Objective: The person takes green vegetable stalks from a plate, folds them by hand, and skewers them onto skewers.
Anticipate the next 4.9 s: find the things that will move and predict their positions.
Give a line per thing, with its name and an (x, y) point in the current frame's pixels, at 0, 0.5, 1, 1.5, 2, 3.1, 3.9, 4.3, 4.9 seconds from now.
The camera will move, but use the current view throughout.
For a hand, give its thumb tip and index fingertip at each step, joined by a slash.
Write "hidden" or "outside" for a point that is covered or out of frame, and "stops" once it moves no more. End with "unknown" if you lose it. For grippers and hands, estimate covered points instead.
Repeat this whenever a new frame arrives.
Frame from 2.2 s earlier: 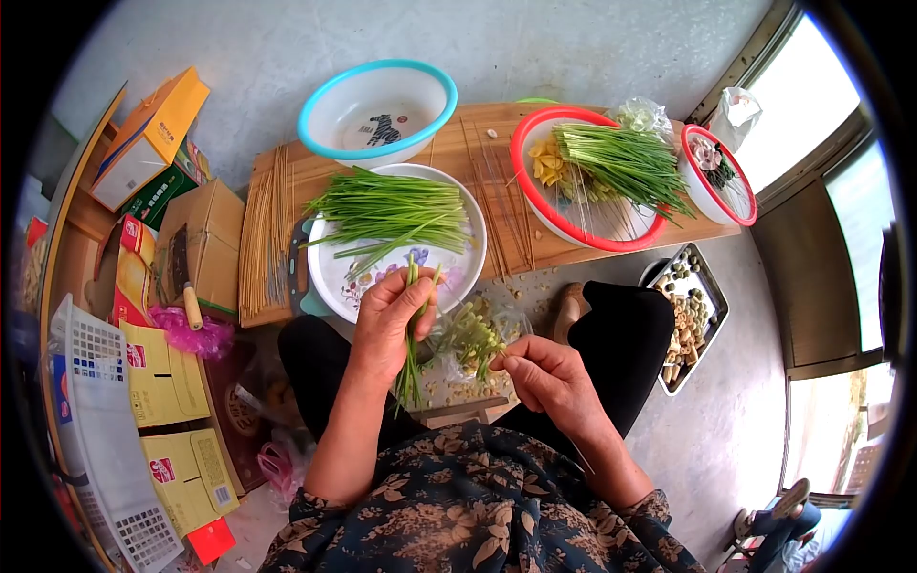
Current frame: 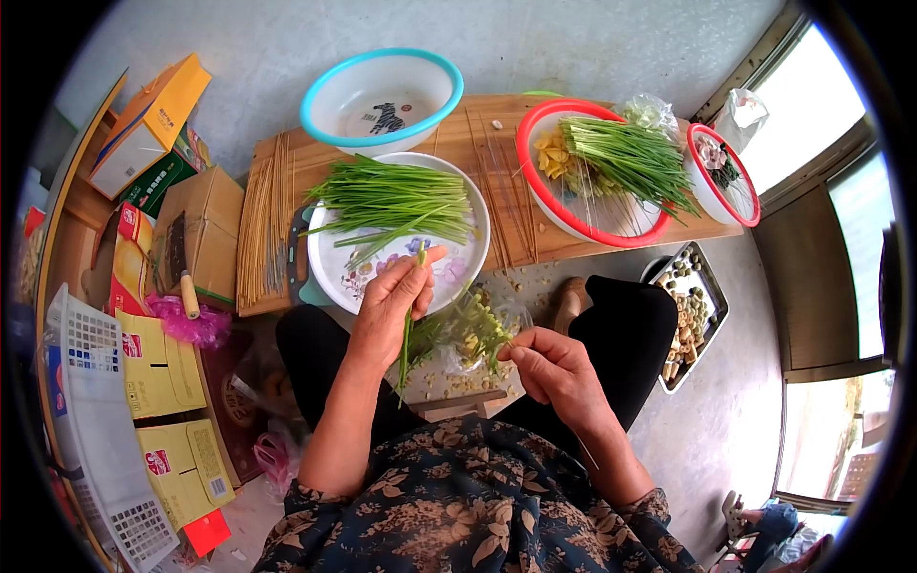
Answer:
left hand: (425, 266)/(441, 254) (428, 274)/(434, 270) (429, 278)/(433, 275) (445, 293)/(449, 286) (419, 268)/(432, 253) (427, 278)/(430, 272) stops

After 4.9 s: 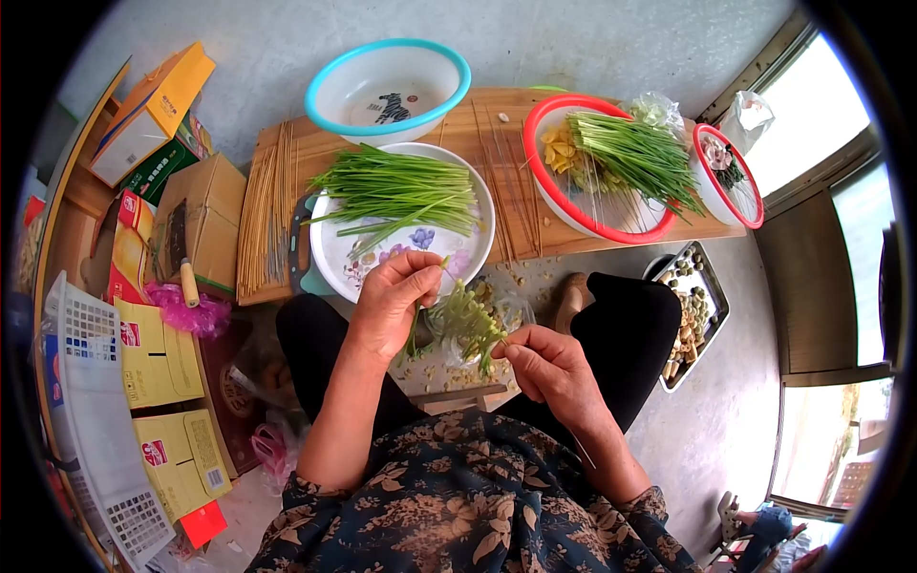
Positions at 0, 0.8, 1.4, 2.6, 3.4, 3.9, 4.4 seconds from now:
thin skewer with green stalks: (487, 337) (488, 332) (503, 335) (513, 340) (505, 334) (504, 338) (519, 336)
left hand: (434, 269)/(438, 263) (449, 290)/(454, 280) (487, 348)/(492, 331) (487, 334)/(496, 330) (495, 342)/(494, 332) (492, 348)/(489, 339) (482, 312)/(503, 313)
right hand: (510, 349)/(496, 356) (511, 346)/(498, 358) (520, 350)/(507, 364) (530, 354)/(521, 371) (533, 359)/(522, 371) (526, 358)/(515, 370) (548, 354)/(536, 369)

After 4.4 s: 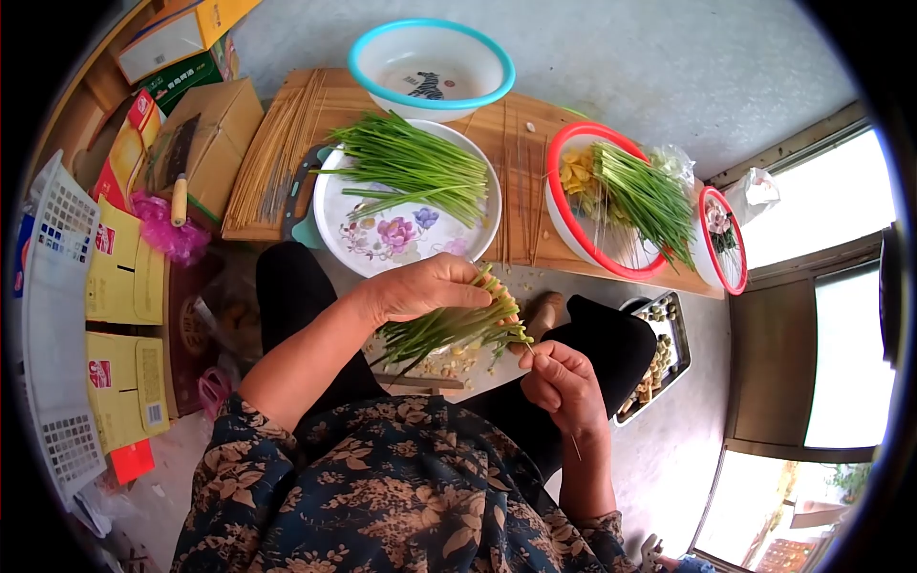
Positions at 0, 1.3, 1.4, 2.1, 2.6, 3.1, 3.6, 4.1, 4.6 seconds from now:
thin skewer with green stalks: (519, 329) (530, 330) (531, 328) (558, 326) (557, 320) (545, 324) (521, 315) hidden hidden
small bunch of green stalks: hidden hidden hidden hidden (439, 188) (464, 224) (446, 260) (432, 267) (432, 268)
left hand: (492, 298)/(507, 305) (506, 310)/(513, 306) (508, 312)/(516, 305) (466, 193)/(468, 184) (454, 190)/(457, 186) (490, 193)/(485, 188) (466, 215)/(466, 215) (452, 218)/(454, 218) (452, 218)/(455, 219)
right hand: (541, 353)/(527, 365) (550, 351)/(535, 362) (551, 351)/(535, 362) (571, 342)/(558, 350) (567, 340)/(554, 346) (561, 342)/(546, 350) (544, 339)/(525, 345) unknown

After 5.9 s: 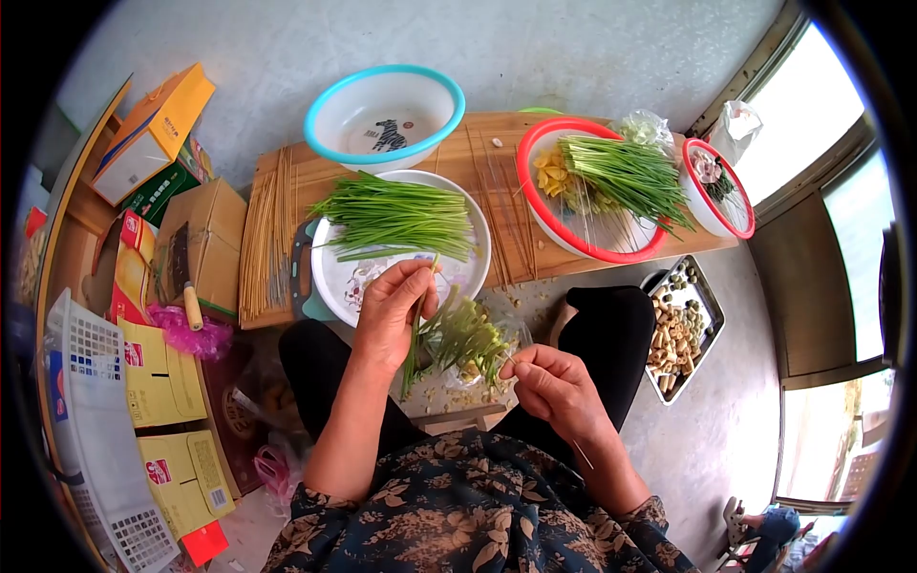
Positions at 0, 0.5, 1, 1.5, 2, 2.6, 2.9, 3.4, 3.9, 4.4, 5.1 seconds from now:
thin skewer with green stalks: (496, 348) hidden hidden hidden (497, 352) (500, 349) (502, 348) (515, 345) (528, 344) (552, 344) (553, 341)
small bunch of green stalks: (415, 324) (415, 325) (414, 326) (408, 324) (402, 318) (418, 315) (436, 322) hidden hidden hidden hidden
left hand: (425, 272)/(435, 266) (422, 271)/(434, 267) (422, 273)/(431, 269) (421, 275)/(430, 269) (421, 276)/(428, 268) (433, 288)/(436, 287) (447, 296)/(451, 292) (482, 320)/(484, 312) (498, 328)/(496, 320) (493, 287)/(500, 279) (450, 260)/(455, 250)

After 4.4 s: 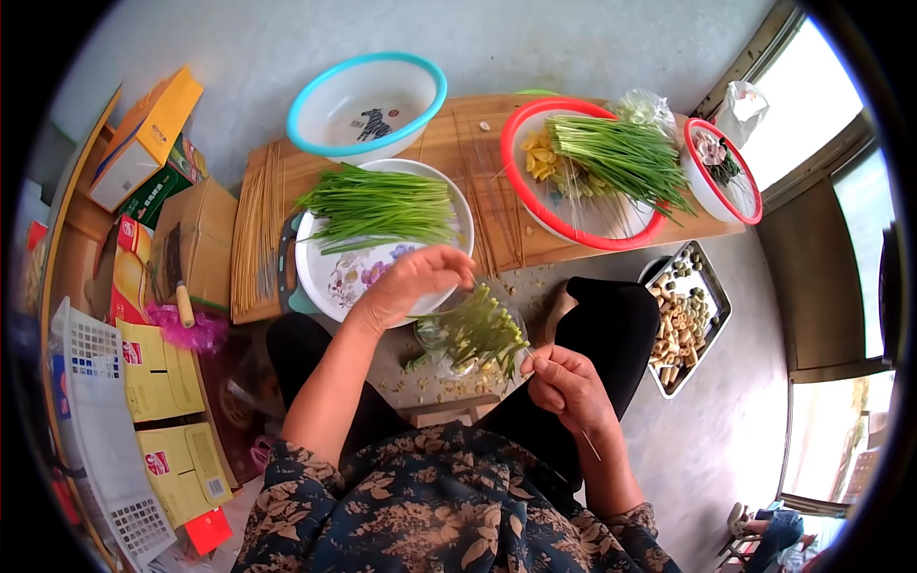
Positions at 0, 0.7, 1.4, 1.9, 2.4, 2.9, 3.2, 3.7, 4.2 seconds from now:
thin skewer with green stalks: (520, 341) (524, 337) (527, 334) (529, 334) (530, 334) (480, 339) (471, 342) (470, 345) hidden
small bunch of green stalks: hidden hidden hidden (381, 266) (400, 244) (389, 308) (384, 310) stops
left hand: (458, 280)/(467, 271) (430, 250)/(435, 240) (405, 184)/(404, 180) (429, 261)/(431, 250) (433, 228)/(431, 226) (405, 265)/(412, 261) (394, 268)/(406, 265) (394, 270)/(407, 269) (396, 273)/(407, 272)

